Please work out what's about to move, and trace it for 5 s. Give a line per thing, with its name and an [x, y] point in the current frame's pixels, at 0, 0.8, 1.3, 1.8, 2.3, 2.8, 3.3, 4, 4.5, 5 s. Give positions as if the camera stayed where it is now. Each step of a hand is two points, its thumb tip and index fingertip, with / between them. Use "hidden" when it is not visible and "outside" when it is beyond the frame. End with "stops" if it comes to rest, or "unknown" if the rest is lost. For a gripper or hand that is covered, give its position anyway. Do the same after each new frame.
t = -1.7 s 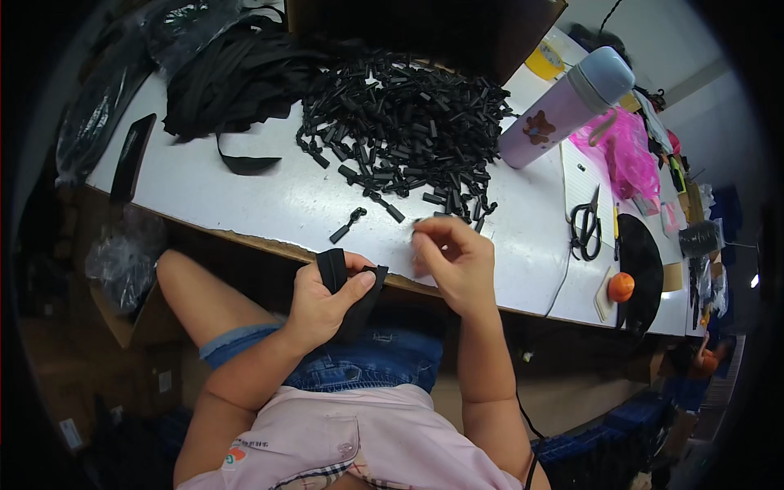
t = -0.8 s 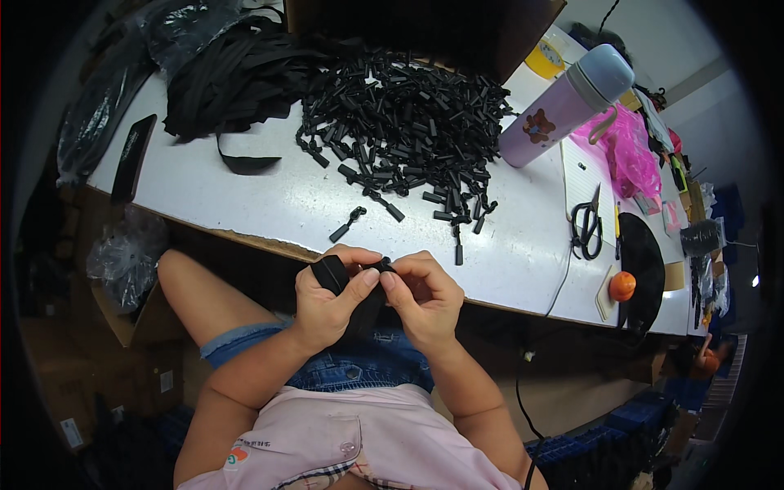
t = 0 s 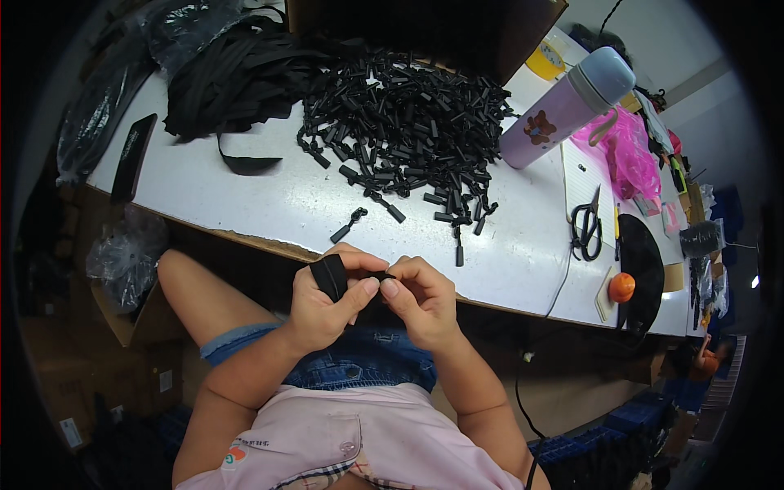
black zipper tape strips: [338, 282] [336, 286] [334, 287] [372, 297] [383, 299] [376, 298] [368, 302] [359, 305] [367, 303] [363, 310]
black zipper slider: [459, 250] [459, 250] [459, 250] [459, 250] [459, 250] [417, 250] [381, 270] [369, 265] [373, 280] [378, 286]
left hand: [372, 283]/[379, 267] [374, 287]/[380, 272] [363, 282]/[361, 282] [380, 308]/[383, 295] [379, 301]/[382, 292] [378, 288]/[383, 276] [375, 285]/[377, 270] [361, 291]/[371, 273] [362, 287]/[371, 265] [365, 292]/[374, 275]
right hand: [386, 286]/[386, 284] [387, 288]/[384, 287] [369, 311]/[377, 302] [382, 298]/[386, 293] [395, 281]/[401, 278] [422, 260]/[427, 250] [389, 280]/[392, 268] [377, 289]/[376, 288] [373, 290]/[372, 289] [377, 296]/[373, 292]

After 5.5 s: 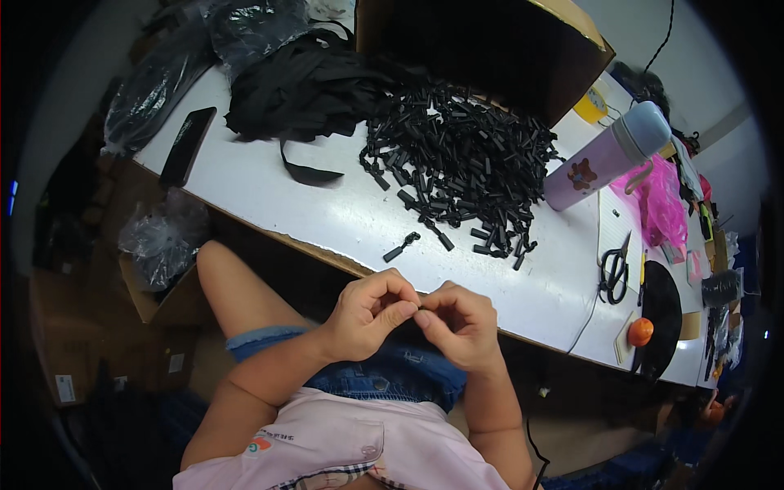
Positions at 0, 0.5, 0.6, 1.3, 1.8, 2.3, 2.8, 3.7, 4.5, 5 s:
bundle of black zipper tapes: hidden hidden hidden hidden hidden [379, 81] [361, 78] [451, 95] [478, 144] [423, 244]
pile of black zipper tapes: [300, 91] [300, 91] [300, 91] [294, 84] [288, 80] [288, 83] [289, 89] [294, 92] [297, 99] [297, 99]
left hand: [412, 304]/[412, 301] [310, 180]/[321, 141] [299, 159]/[322, 120] [335, 105]/[359, 83] [325, 77]/[353, 59] [346, 69]/[373, 51] [380, 102]/[389, 80] [356, 69]/[342, 51] [518, 151]/[513, 132] [439, 277]/[449, 250]
right hand: [415, 315]/[422, 309] [392, 326]/[403, 303] [400, 319]/[412, 296] [404, 303]/[411, 285] [394, 309]/[399, 295] [363, 365]/[360, 340] [379, 68]/[375, 85] [518, 72]/[514, 72] [524, 61]/[500, 58] [622, 122]/[593, 113]

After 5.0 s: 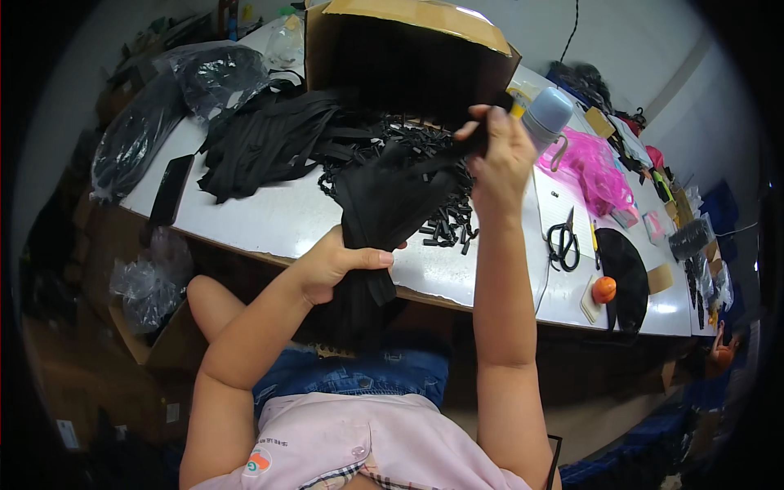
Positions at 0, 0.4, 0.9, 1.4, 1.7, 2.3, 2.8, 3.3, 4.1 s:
bundle of black zipper tapes: [374, 233] [334, 240] [362, 262] [354, 260] [361, 265] [379, 283] [362, 267] [358, 260] [361, 275]
left hand: [391, 257]/[398, 239] [372, 256]/[368, 239] [386, 289]/[385, 276] [378, 277]/[382, 271] [387, 303]/[390, 283] [384, 326]/[382, 323] [377, 302]/[375, 299] [382, 280]/[389, 262] [375, 285]/[382, 268]
right hand: [509, 109]/[486, 110] [419, 217]/[413, 190] [399, 227]/[391, 218] [420, 286]/[406, 281] [385, 259]/[398, 224] [386, 290]/[381, 272] [483, 290]/[474, 284] [374, 263]/[381, 248] [389, 266]/[381, 284]

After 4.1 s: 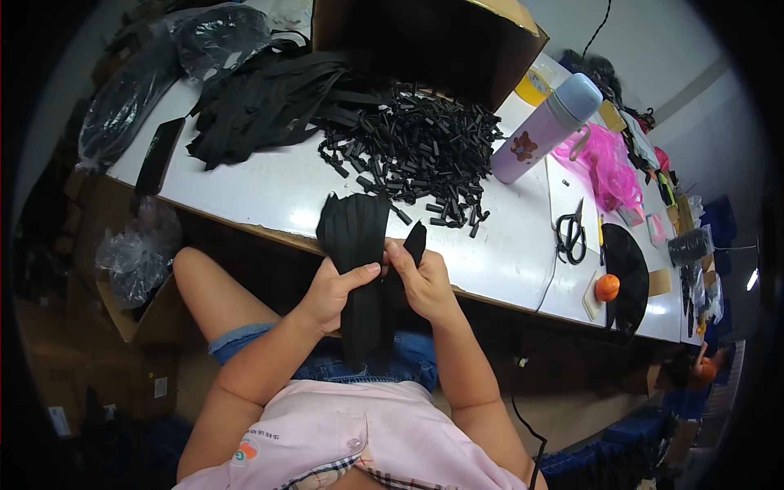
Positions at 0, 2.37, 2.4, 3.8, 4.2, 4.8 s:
bundle of black zipper tapes: [360, 255] [356, 258] [353, 257] [307, 237] [299, 230] [325, 254]
left hand: [375, 266]/[383, 248] [382, 287]/[391, 270] [378, 287]/[389, 270] [339, 242]/[337, 205] [337, 252]/[345, 239] [358, 277]/[358, 264]
right hand: [392, 246]/[381, 265] [390, 258]/[397, 235] [392, 257]/[399, 233] [331, 321]/[337, 255] [348, 306]/[359, 254] [470, 383]/[457, 375]

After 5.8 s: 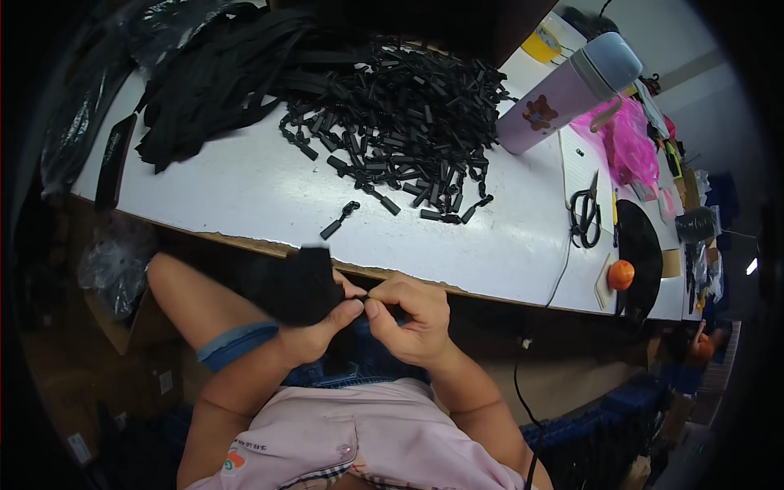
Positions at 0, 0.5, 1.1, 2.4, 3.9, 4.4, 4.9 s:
bundle of black zipper tapes: [300, 288] [279, 260] [281, 257] [288, 271] [294, 284] [298, 288] [318, 265]
black zipper slider: [385, 201] [362, 184] hidden [356, 258] [362, 296] hidden hidden
left hand: [361, 305]/[359, 293] [333, 275]/[333, 263] [340, 277]/[337, 265] [350, 285]/[347, 260] [354, 306]/[362, 285] [357, 310]/[355, 303] [357, 302]/[353, 271]
right hand: [371, 302]/[371, 302] [362, 193]/[368, 182] [383, 234]/[386, 229] [364, 286]/[366, 277] [368, 304]/[367, 297] [368, 313]/[372, 302] [354, 293]/[357, 276]

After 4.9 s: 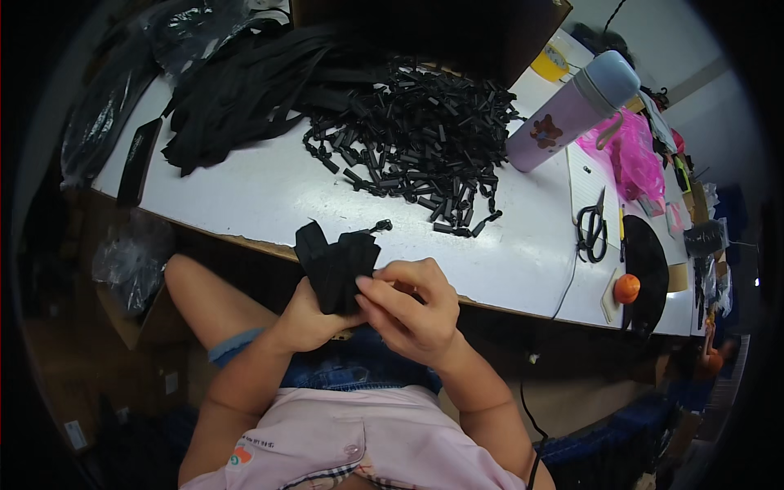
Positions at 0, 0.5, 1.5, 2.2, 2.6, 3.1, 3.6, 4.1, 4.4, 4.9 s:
bundle of black zipper tapes: [337, 269] [309, 305] [322, 270] [344, 276] [313, 269] [315, 269] [316, 270] [317, 269] [312, 265] [334, 263]
black zipper slider: [374, 228] [374, 228] [377, 262] [379, 270] [380, 274] [378, 286] [379, 287] hidden hidden hidden
left hand: [371, 306]/[369, 277] [367, 310]/[362, 302] [372, 292]/[369, 278] [378, 302]/[376, 276] [370, 289]/[366, 270] [370, 296]/[374, 281] [373, 295]/[377, 279] [372, 295]/[367, 288] [356, 278]/[356, 275] [371, 304]/[365, 279]
right hand: [370, 297]/[374, 279] [378, 298]/[375, 299] [385, 291]/[383, 280] [398, 294]/[388, 283] [380, 292]/[384, 281] [381, 295]/[383, 294] [384, 297]/[380, 295] [380, 299]/[385, 292] [365, 322]/[382, 319] [379, 296]/[384, 279]

